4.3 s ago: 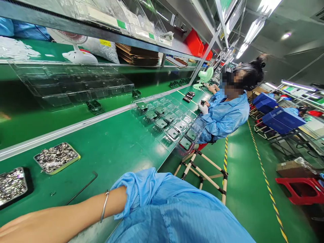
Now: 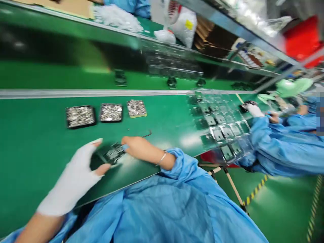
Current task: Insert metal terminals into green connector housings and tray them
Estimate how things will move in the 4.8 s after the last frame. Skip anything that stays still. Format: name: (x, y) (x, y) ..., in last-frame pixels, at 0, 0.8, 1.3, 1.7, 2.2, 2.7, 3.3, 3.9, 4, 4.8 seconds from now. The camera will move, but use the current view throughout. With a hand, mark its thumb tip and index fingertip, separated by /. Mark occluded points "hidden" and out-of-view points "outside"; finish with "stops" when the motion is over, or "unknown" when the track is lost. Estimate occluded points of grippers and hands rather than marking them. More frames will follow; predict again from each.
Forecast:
left hand: (111, 161)/(103, 144) (110, 165)/(104, 150) (111, 164)/(103, 149) (111, 165)/(102, 152) (111, 162)/(102, 145) (102, 162)/(97, 145) (91, 153)/(94, 145) unknown
right hand: (125, 147)/(121, 147) (132, 145)/(122, 149) (132, 148)/(124, 151) (123, 144)/(123, 146) (115, 158)/(109, 156) (145, 110)/(139, 108) (144, 108)/(142, 108) unknown

